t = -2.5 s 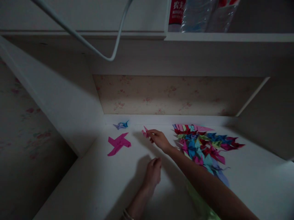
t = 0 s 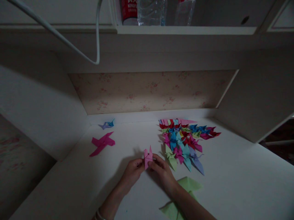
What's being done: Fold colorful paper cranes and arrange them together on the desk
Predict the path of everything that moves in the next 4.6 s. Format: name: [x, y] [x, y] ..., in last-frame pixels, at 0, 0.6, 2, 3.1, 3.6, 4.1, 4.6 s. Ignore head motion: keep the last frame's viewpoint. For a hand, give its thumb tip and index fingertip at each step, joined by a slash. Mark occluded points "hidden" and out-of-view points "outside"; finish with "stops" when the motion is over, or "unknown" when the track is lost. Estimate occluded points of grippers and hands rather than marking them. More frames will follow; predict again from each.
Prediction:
pink paper crane: [148, 158] [148, 158] [148, 158] [149, 159] [149, 159] [150, 160] [154, 156]
right hand: [149, 162]/[147, 157] [149, 162]/[146, 157] [151, 160]/[147, 157] [151, 160]/[148, 156] [151, 160]/[148, 156] [154, 156]/[152, 157] [160, 154]/[158, 154]

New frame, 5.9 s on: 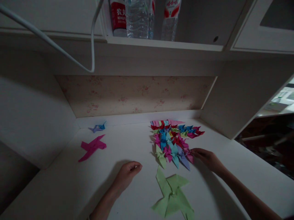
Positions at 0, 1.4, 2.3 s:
right hand: [193, 153]/[191, 152] [142, 163]/[144, 171] [142, 162]/[144, 170]

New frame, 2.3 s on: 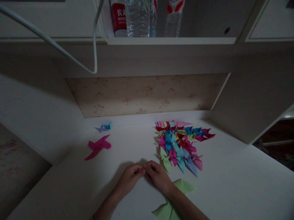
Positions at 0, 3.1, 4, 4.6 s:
lavender paper crane: [101, 128] hidden [145, 163] [146, 169]

